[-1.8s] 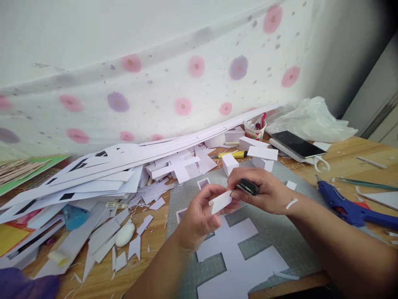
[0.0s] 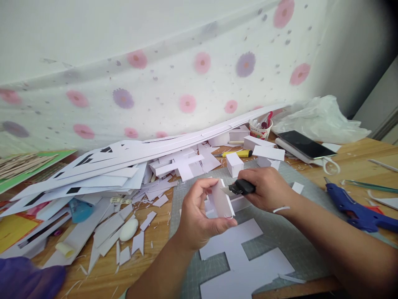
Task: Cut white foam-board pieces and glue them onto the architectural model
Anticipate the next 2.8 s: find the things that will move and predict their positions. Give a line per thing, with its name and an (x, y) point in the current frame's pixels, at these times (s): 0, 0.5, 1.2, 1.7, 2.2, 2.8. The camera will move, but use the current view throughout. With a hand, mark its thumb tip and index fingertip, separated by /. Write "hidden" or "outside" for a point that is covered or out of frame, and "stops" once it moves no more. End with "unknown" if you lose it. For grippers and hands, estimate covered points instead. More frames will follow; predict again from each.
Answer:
small white foam-board piece: (222, 200) (223, 202) (223, 204) (222, 204) (213, 188) (230, 188)
black utility knife: (243, 187) (244, 187) (243, 186) (242, 183) (252, 184) (254, 182)
left hand: (236, 224)/(217, 183) (237, 228)/(218, 185) (236, 228)/(218, 185) (238, 233)/(220, 187) (217, 207)/(215, 173) (233, 210)/(220, 189)
right hand: (246, 191)/(245, 190) (247, 190)/(244, 190) (245, 188)/(243, 188) (245, 185)/(242, 184) (234, 187)/(235, 193) (233, 179)/(239, 181)

